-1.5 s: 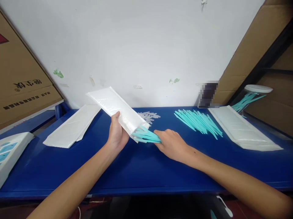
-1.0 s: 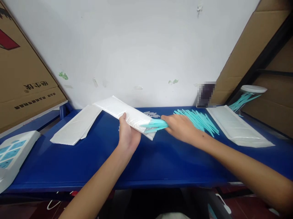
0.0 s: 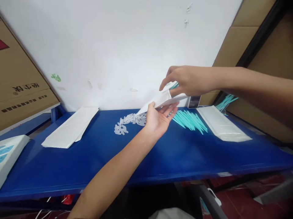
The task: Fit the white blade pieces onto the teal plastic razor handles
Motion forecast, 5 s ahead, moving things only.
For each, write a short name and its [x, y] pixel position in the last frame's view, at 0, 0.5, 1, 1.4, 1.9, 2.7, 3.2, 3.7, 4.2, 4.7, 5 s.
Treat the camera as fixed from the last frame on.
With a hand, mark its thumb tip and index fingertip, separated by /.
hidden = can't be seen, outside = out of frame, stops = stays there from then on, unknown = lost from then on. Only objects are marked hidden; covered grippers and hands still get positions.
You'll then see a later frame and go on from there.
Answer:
white padded envelope: [159, 101] [218, 103] [219, 122] stops
bunch of teal razor handles: hidden hidden hidden hidden [181, 119] [151, 138] [158, 144] [156, 144] stops
left hand: [155, 102]/[165, 96] [189, 132]/[199, 154] [164, 154]/[171, 155] [142, 136]/[143, 134] [127, 127]/[130, 127] [135, 132]/[138, 133] [150, 153]/[152, 147] [144, 152]/[153, 150] [147, 154]/[153, 148] [146, 154]/[153, 147] [146, 155]/[153, 145]
right hand: [168, 84]/[172, 88] [221, 81]/[228, 93] [230, 123]/[228, 120] [188, 114]/[192, 116] [176, 120]/[182, 121] [155, 142]/[160, 139] [153, 136]/[158, 134] [153, 141]/[153, 135] stops

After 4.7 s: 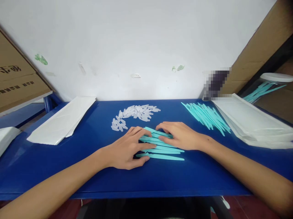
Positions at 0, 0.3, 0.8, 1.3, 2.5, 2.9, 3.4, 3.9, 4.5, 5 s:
left hand: [149, 158]/[157, 149] [149, 159]/[158, 146] [148, 162]/[157, 148] [149, 155]/[156, 137] [150, 150]/[154, 134] [153, 143]/[156, 128] [155, 140]/[156, 125] [151, 142]/[154, 127] [125, 121]/[126, 121] [151, 153]/[156, 135]
right hand: [159, 137]/[157, 132] [159, 139]/[156, 132] [159, 136]/[156, 131] [161, 134]/[156, 130] [162, 130]/[163, 131] [163, 127]/[162, 128] [163, 127]/[166, 128] [185, 115]/[189, 114] [164, 127]/[166, 128] [160, 130]/[160, 130]

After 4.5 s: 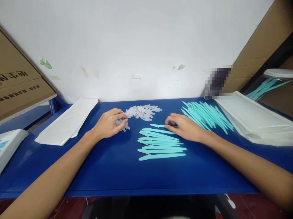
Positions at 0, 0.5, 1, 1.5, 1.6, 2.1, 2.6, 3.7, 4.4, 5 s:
left hand: [127, 121]/[128, 121] [153, 152]/[158, 135] [151, 152]/[158, 135] [147, 142]/[151, 140] [147, 142]/[150, 140] [144, 137]/[146, 136] [138, 135]/[137, 132] [130, 128]/[132, 125] [129, 128]/[131, 125] [135, 127]/[140, 126]
right hand: [166, 126]/[168, 128] [162, 130]/[162, 129] [162, 130]/[162, 129] [160, 133]/[159, 125] [160, 132]/[159, 124] [158, 138]/[155, 124] [159, 146]/[153, 127] [165, 128]/[169, 131] [167, 128]/[168, 127] [169, 127]/[172, 128]

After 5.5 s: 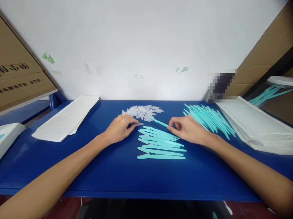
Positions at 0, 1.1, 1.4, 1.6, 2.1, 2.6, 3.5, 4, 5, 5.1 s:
teal razor handle: [163, 125] [159, 125] [159, 126] [156, 127] [156, 126] [159, 124] stops
translucent white blade piece: [140, 124] [141, 125] [142, 126] [142, 126] [143, 126] [148, 121] stops
left hand: [137, 125]/[139, 125] [139, 125]/[141, 126] [140, 125]/[142, 127] [141, 125]/[144, 127] [141, 124]/[144, 127] [133, 118]/[134, 118] [137, 127]/[140, 127] [138, 126]/[139, 125] stops
right hand: [169, 128]/[172, 130] [170, 126]/[168, 128] [167, 127]/[166, 129] [164, 127]/[162, 130] [161, 127]/[161, 130] [167, 124]/[166, 127] [171, 136]/[171, 135] [169, 131]/[168, 131] stops

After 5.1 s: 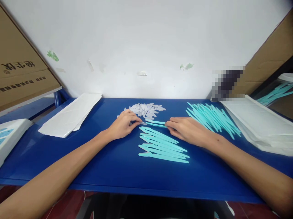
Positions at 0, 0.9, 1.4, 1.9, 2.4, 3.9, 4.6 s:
teal razor handle: hidden hidden [161, 133] [161, 131] [161, 127] [158, 129] [161, 128]
translucent white blade piece: hidden hidden [132, 124] [141, 126] [142, 126] [146, 127] hidden
left hand: [141, 123]/[143, 124] [140, 121]/[138, 122] [130, 125]/[133, 124] [137, 125]/[140, 126] [137, 125]/[140, 126] [140, 125]/[144, 128] [127, 114]/[128, 114]
right hand: [169, 128]/[170, 131] [167, 128]/[166, 130] [166, 137]/[169, 137] [173, 134]/[175, 139] [172, 129]/[173, 132] [165, 129]/[169, 134] [168, 130]/[171, 132]

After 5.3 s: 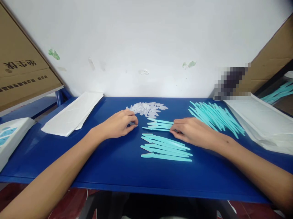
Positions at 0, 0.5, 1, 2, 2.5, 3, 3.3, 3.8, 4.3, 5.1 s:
translucent white blade piece: [133, 124] [139, 124] [143, 124] [143, 127] [145, 129] [148, 130] [148, 130] [149, 129] stops
left hand: [135, 125]/[135, 127] [139, 124]/[142, 124] [142, 124]/[140, 125] [141, 126]/[141, 128] [144, 129]/[146, 130] [148, 129]/[150, 133] [148, 128]/[149, 132] [150, 129]/[151, 130] [145, 125]/[153, 117] [137, 121]/[140, 121]
right hand: [172, 131]/[174, 135] [175, 132]/[177, 136] [171, 130]/[171, 131] [172, 129]/[175, 133] [171, 131]/[174, 136] [168, 132]/[173, 138] [167, 133]/[174, 139] [167, 131]/[169, 133] [168, 131]/[171, 132] [170, 143]/[169, 141]

